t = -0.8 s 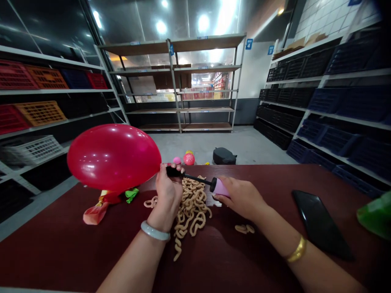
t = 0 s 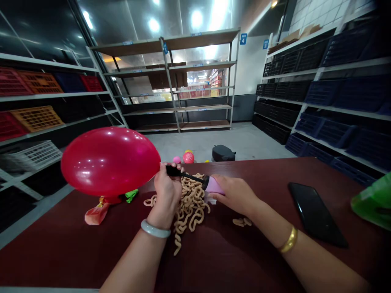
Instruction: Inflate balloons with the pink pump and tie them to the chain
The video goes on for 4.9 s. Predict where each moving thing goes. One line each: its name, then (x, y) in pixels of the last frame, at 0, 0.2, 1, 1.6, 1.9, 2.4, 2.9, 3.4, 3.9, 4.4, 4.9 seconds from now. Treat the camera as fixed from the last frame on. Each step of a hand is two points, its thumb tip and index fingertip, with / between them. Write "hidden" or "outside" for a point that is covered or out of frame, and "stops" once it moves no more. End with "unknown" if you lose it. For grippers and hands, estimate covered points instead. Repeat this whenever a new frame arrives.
red balloon: (111, 161) (99, 158) (143, 153) (119, 161) (126, 150) (176, 136) (238, 138) (237, 130) (195, 113) (158, 114) (141, 119)
pink hand pump: (214, 186) (214, 187) (218, 190) (221, 186) (241, 173) (271, 189) stops
left hand: (164, 160)/(168, 165) (153, 159)/(157, 164) (189, 169)/(192, 171) (167, 163)/(170, 167) (171, 163)/(172, 166) (199, 171)/(200, 179) (220, 180)/(219, 192) (217, 179)/(217, 188) (194, 167)/(192, 173) (171, 162)/(169, 166) (175, 164)/(173, 167)
right hand: (210, 194)/(212, 177) (212, 194)/(213, 177) (213, 195)/(205, 175) (217, 190)/(213, 173) (238, 176)/(236, 164) (225, 175)/(224, 175) (219, 177)/(216, 181) (219, 173)/(217, 174) (191, 149)/(190, 155) unknown

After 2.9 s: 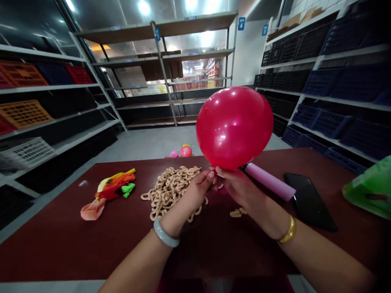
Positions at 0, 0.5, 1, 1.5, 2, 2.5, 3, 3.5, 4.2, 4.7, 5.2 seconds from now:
red balloon: (235, 128) (233, 120) (189, 102) (149, 104) (131, 110) (165, 124) (189, 132) (196, 140) (183, 128) (179, 135) (196, 136)
short beige cord piece: hidden hidden hidden hidden (187, 175) (197, 157) (192, 167) (194, 162) (186, 170) (185, 166) (189, 165)
left hand: (216, 172)/(215, 183) (213, 171)/(213, 179) (190, 159)/(188, 166) (166, 155)/(164, 160) (170, 157)/(168, 160) (175, 156)/(173, 161) (187, 160)/(186, 164) (189, 160)/(185, 166) (179, 155)/(179, 163) (176, 156)/(175, 162) (190, 160)/(191, 165)
right hand: (215, 169)/(212, 172) (215, 165)/(213, 166) (185, 141)/(185, 148) unknown

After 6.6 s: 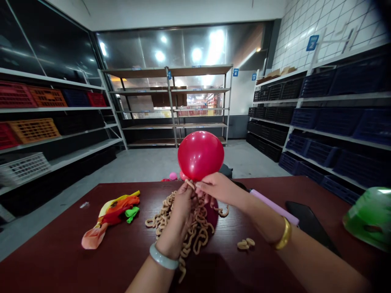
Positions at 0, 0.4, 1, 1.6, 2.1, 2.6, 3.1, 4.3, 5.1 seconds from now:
red balloon: (200, 155) (214, 146) (189, 148) (211, 161) (200, 170) (200, 172) (197, 169) (203, 165) (195, 162)
short beige cord piece: (191, 186) (200, 183) (200, 185) (201, 200) (208, 204) (212, 197) (213, 198) (210, 196) (211, 200)
left hand: (198, 183)/(195, 186) (206, 181)/(200, 188) (201, 182)/(198, 189) (206, 191)/(208, 190) (208, 195)/(213, 195) (211, 192)/(216, 191) (213, 194)/(215, 191) (210, 193)/(215, 194) (209, 195)/(213, 194)

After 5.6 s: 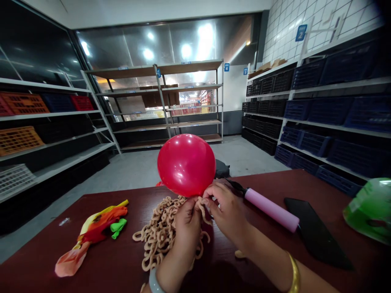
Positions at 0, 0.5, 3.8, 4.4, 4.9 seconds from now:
red balloon: (186, 165) (190, 165) hidden hidden (191, 178)
pink hand pump: (269, 208) (269, 208) (269, 208) (269, 208) (251, 198)
yellow balloon: (115, 207) (115, 207) hidden (176, 188) (164, 190)
short beige cord piece: (202, 208) (202, 199) hidden hidden hidden
left hand: (200, 202)/(206, 202) (199, 198)/(204, 201) (136, 194)/(153, 202) (172, 187)/(181, 182) (166, 187)/(167, 181)
right hand: (205, 197)/(206, 202) (209, 187)/(207, 191) unknown

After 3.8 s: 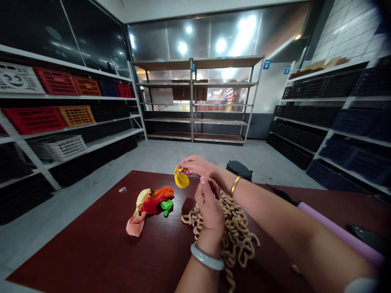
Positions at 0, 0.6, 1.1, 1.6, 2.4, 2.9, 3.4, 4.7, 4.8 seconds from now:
pink hand pump: (330, 226) (330, 226) (304, 211) (270, 210) (274, 213) (276, 213) (277, 212) (285, 215) (283, 215)
yellow balloon: hidden (233, 182) (215, 181) (206, 182) (222, 185) (230, 188) (236, 188) stops
left hand: (203, 179)/(216, 190) (229, 180)/(236, 177) (219, 178)/(220, 173) (212, 176)/(215, 172) (230, 181)/(233, 181) (241, 186)/(243, 184) (251, 191)/(246, 181) (251, 189)/(252, 189) (248, 187)/(250, 188)

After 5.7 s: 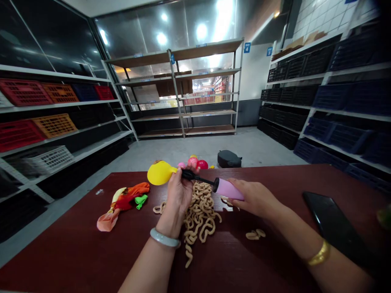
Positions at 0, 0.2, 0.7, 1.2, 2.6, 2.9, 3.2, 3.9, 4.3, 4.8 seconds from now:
pink hand pump: (228, 190) (225, 191) (225, 191) (223, 193) (218, 200) (225, 197) (222, 198) (223, 196) (223, 197) (219, 196)
yellow balloon: (160, 173) (171, 175) (165, 170) (169, 177) (136, 167) (122, 170) (144, 172) (119, 172) (145, 176) (135, 171)
left hand: (182, 167)/(183, 167) (193, 170)/(195, 171) (191, 170)/(193, 171) (190, 170)/(195, 174) (168, 165)/(171, 173) (151, 164)/(155, 172) (171, 169)/(174, 175) (153, 164)/(156, 172) (175, 170)/(178, 177) (169, 166)/(173, 174)
right hand: (230, 199)/(225, 180) (227, 200)/(223, 182) (226, 203)/(222, 183) (223, 206)/(221, 189) (219, 215)/(216, 195) (228, 212)/(222, 194) (225, 213)/(222, 196) (226, 211)/(218, 187) (223, 209)/(219, 186) (222, 209)/(216, 185)

